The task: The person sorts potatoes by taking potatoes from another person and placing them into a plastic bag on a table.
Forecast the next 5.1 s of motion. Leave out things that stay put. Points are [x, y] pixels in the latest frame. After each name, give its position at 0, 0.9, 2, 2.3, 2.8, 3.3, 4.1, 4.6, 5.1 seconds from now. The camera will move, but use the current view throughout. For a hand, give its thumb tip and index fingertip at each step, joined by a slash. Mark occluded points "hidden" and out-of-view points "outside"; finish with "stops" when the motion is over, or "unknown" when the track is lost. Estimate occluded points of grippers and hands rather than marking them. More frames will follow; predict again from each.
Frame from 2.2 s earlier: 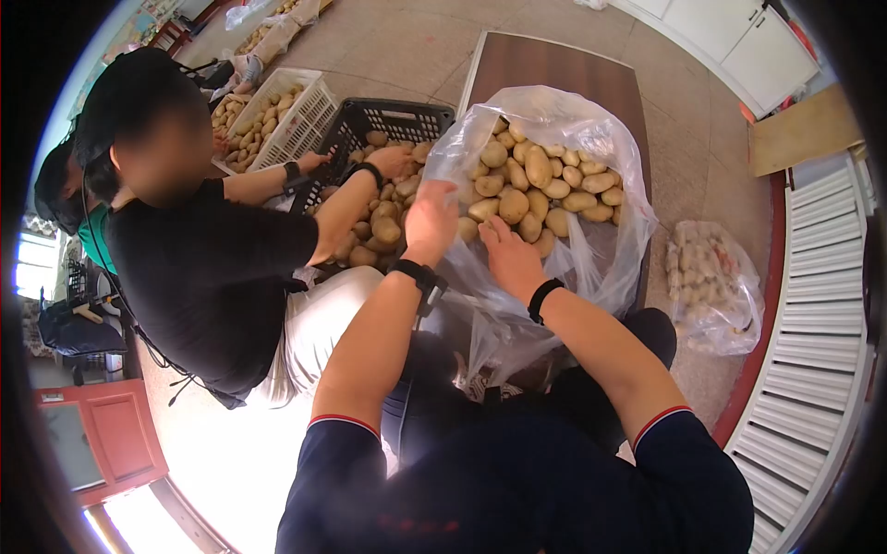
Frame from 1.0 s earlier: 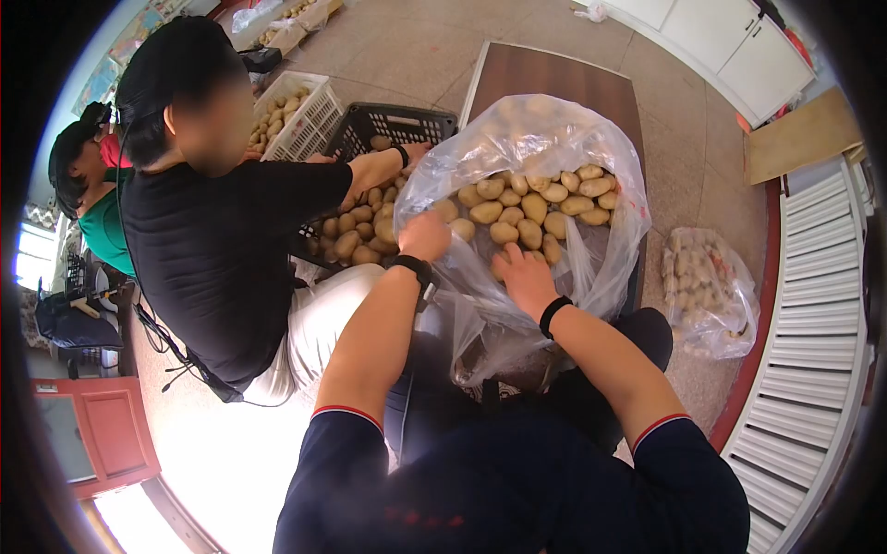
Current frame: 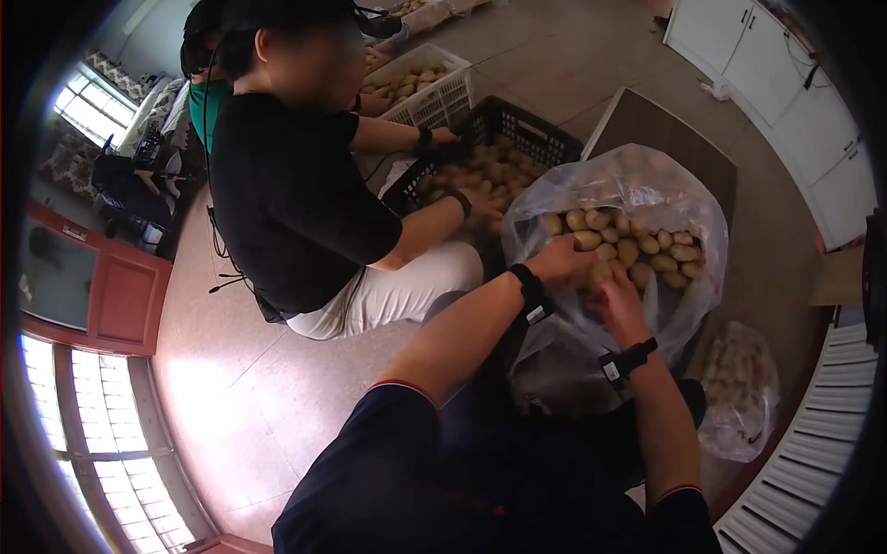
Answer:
yellow potato: [599, 273] [516, 208] hidden hidden hidden hidden hidden hidden hidden
oval yellow potato: hidden hidden [606, 291] [595, 268] [571, 258] [520, 206] [478, 198] hidden hidden
yellow potato: hidden hidden hidden hidden hidden [638, 295] [638, 295] [629, 316] [611, 272]
left hand: [599, 255]/[579, 252] [508, 185]/[515, 196] [487, 189]/[491, 197] [556, 222]/[554, 225] [586, 240]/[585, 249] [514, 188]/[522, 195] [494, 199]/[482, 191] [500, 192]/[502, 197] [582, 238]/[577, 243]
right hand: [601, 280]/[601, 265] [588, 294]/[580, 275] [604, 295]/[608, 286] [599, 272]/[592, 273] [591, 262]/[583, 280] [613, 302]/[625, 290] [613, 322]/[620, 301] [612, 326]/[617, 305] [598, 276]/[594, 273]

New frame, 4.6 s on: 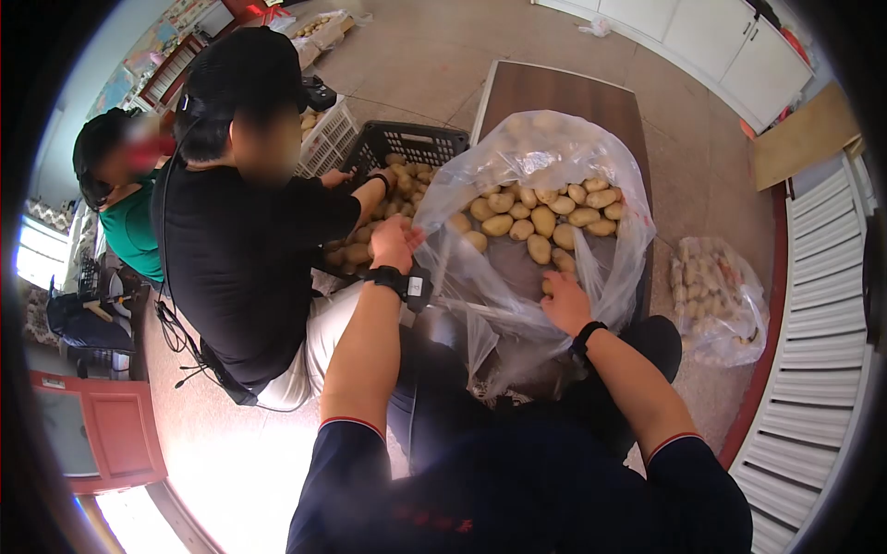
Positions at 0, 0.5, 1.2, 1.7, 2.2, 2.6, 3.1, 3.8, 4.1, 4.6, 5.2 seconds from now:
yellow potato: [550, 285] [504, 254] [433, 209] [376, 213] hidden hidden hidden hidden hidden hidden hidden
yellow potato: hidden hidden hidden hidden [528, 256] [489, 250] [414, 207] hidden hidden hidden hidden
small tan potato: hidden hidden hidden hidden hidden hidden [547, 263] [533, 260] [493, 243] [411, 219] hidden
left hand: [396, 214]/[401, 217] [481, 228]/[482, 234] [427, 201]/[438, 205] [400, 211]/[391, 212] [431, 205]/[436, 205] [493, 226]/[499, 236] [417, 209]/[418, 202] [441, 206]/[449, 212] [491, 223]/[501, 235] [407, 213]/[406, 205] [459, 187]/[479, 182]
right hand: [550, 297]/[547, 275] [511, 257]/[509, 255] [527, 262]/[533, 237] [530, 287]/[527, 264] [525, 267]/[526, 246] [499, 240]/[501, 254] [548, 276]/[549, 253] [529, 268]/[535, 248] [494, 252]/[498, 225] [533, 306]/[539, 287] [542, 315]/[546, 296]

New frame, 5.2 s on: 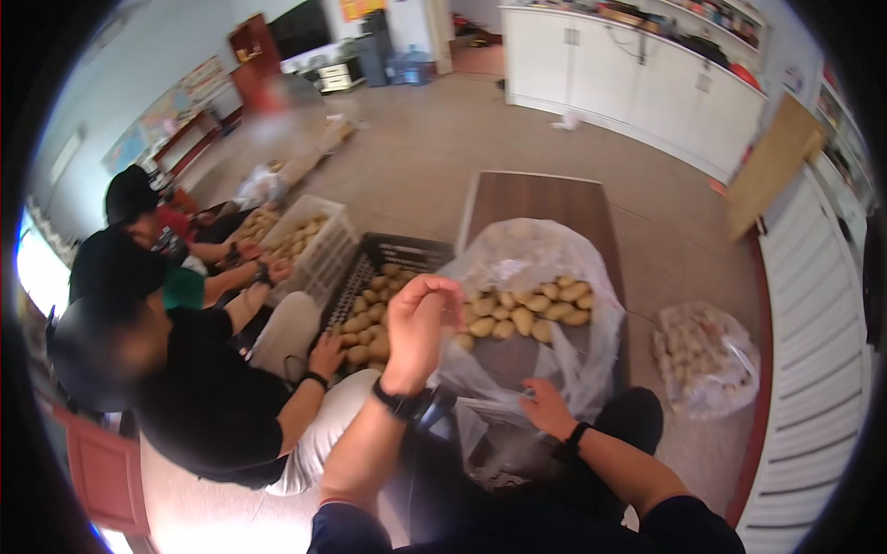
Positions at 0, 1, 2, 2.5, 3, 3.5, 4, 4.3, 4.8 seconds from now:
clear plastic bag of potatoes: [527, 319] [524, 330] [521, 315] [524, 319] [525, 332] [525, 347] [522, 339] [521, 326] [514, 316]
left hand: [439, 299]/[453, 294] [515, 356]/[510, 328] [490, 372]/[489, 382] [494, 391]/[495, 398] [493, 398]/[490, 405] [471, 367]/[448, 370] [466, 327]/[468, 328] [472, 322]/[474, 325] [450, 312]/[451, 308]
right hand: [524, 401]/[526, 384] [583, 386]/[607, 382] [538, 372]/[534, 375] [544, 386]/[542, 392] [534, 413]/[532, 419] [574, 390]/[591, 386] [543, 306]/[542, 313] [523, 295]/[532, 296] [531, 221]/[536, 216]

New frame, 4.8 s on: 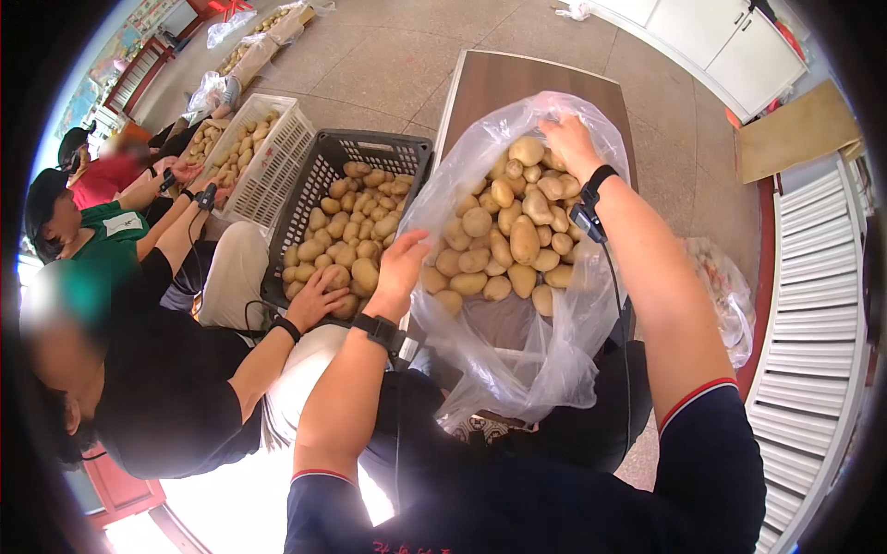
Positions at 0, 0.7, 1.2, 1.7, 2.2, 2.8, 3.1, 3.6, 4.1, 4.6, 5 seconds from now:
clear plastic bag of potatoes: [513, 249] [522, 269] [521, 278] [515, 268] [514, 260] stops
large oblong potato: [524, 240] [524, 240] [524, 240] [521, 234] [515, 234] [428, 251] [377, 249] [351, 254] hidden hidden hidden
small round potato: [498, 288] [498, 288] [498, 288] [498, 288] [498, 288] [498, 288] [498, 288] [498, 288] [494, 291] [498, 298] [453, 279]
left hand: [427, 245]/[429, 236] [436, 248]/[444, 247] [424, 260]/[431, 259] [424, 261]/[433, 260] [433, 261]/[440, 263] [404, 245]/[421, 247] [351, 247]/[367, 245] [366, 271]/[344, 265] [327, 259]/[340, 253] [370, 256]/[376, 252] [434, 274]/[444, 277]
right hand: [544, 123]/[550, 116] [545, 282]/[549, 259] [551, 302]/[559, 271] [522, 266]/[512, 238] [521, 254]/[520, 229] [487, 296]/[487, 287] [504, 319]/[504, 308] [510, 319]/[514, 300] [496, 317]/[492, 291] [490, 316]/[495, 291] [440, 297]/[448, 274]

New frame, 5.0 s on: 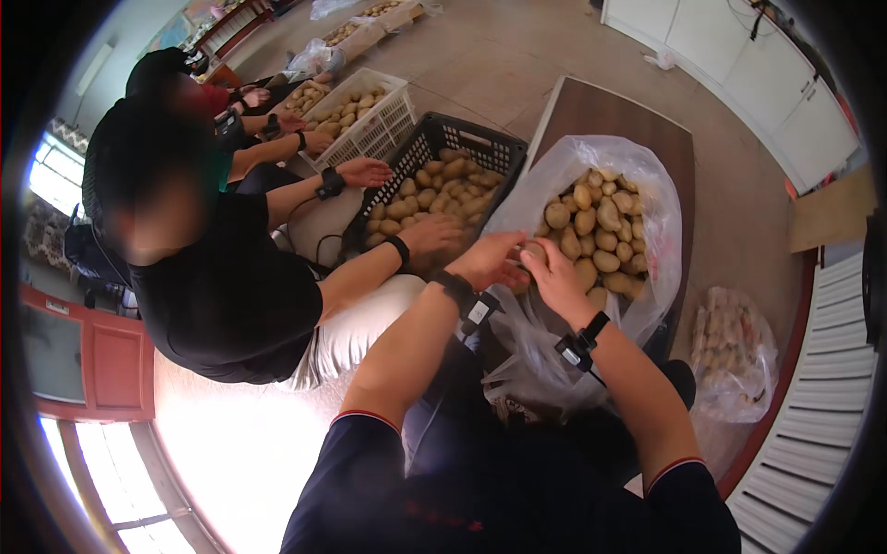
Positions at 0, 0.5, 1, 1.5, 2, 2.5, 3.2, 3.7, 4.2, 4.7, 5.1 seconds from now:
small round potato: [532, 253] [494, 231] [450, 223] hidden hidden hidden hidden hidden hidden hidden hidden
oblong tan potato: hidden hidden [572, 253] [573, 268] [538, 248] [489, 214] hidden hidden hidden hidden hidden
tan potato: hidden hidden hidden hidden hidden hidden hidden [602, 268] [554, 256] [503, 216] [452, 215]
left hand: [525, 237]/[529, 246] [494, 217]/[502, 220] [446, 218]/[442, 205] [455, 227]/[445, 221] [525, 224]/[528, 234] [482, 208]/[492, 211] [454, 209]/[459, 209] [524, 227]/[527, 231] [551, 237]/[554, 248] [493, 201]/[507, 214] [444, 208]/[455, 211]
right hand: [528, 254]/[534, 242] [557, 263]/[564, 241] [569, 263]/[570, 245] [568, 276]/[580, 263] [541, 252]/[547, 238] [578, 270]/[592, 252] [592, 276]/[605, 255] [591, 280]/[599, 261] [561, 254]/[556, 241] [576, 290]/[584, 264] [578, 299]/[578, 274]

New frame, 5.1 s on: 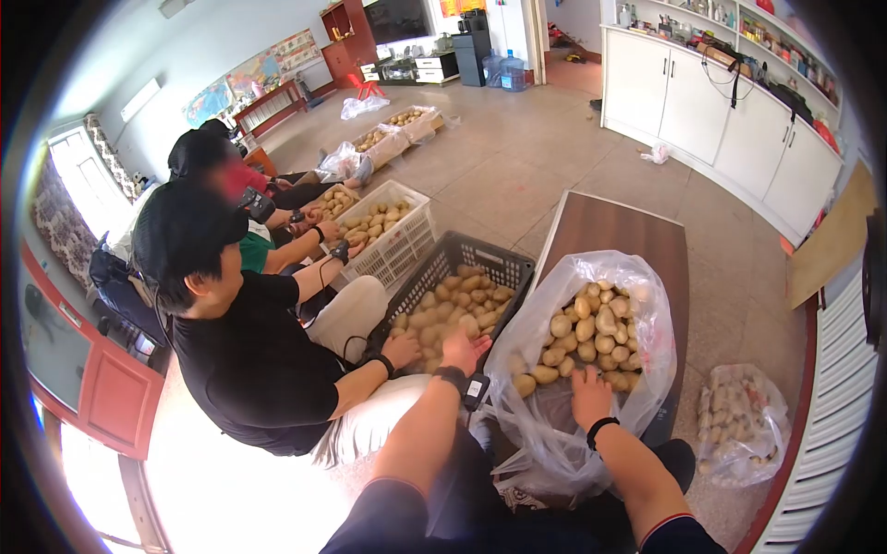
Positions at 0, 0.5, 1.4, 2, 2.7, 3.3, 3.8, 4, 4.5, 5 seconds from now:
oval tan potato: hidden [575, 384] [543, 369] [472, 327] [450, 335] hidden hidden hidden hidden hidden
large tan potato: hidden hidden hidden hidden hidden [587, 397] [550, 384] [540, 377] [499, 341] [466, 338]
left hand: [461, 321]/[470, 324] [474, 326]/[477, 325] [546, 348]/[547, 360] [458, 316]/[471, 319] [463, 339]/[450, 333] [483, 328]/[487, 330] [545, 356]/[548, 366] [546, 355]/[551, 364] [497, 326]/[505, 330] [455, 327]/[461, 329]
right hand: [579, 397]/[578, 374] [574, 402]/[568, 387] [554, 361]/[550, 372] [592, 393]/[603, 378] [593, 405]/[593, 395] [583, 410]/[592, 394] [557, 367]/[546, 384] [556, 368]/[550, 376] [597, 387]/[604, 374] [606, 398]/[612, 377]

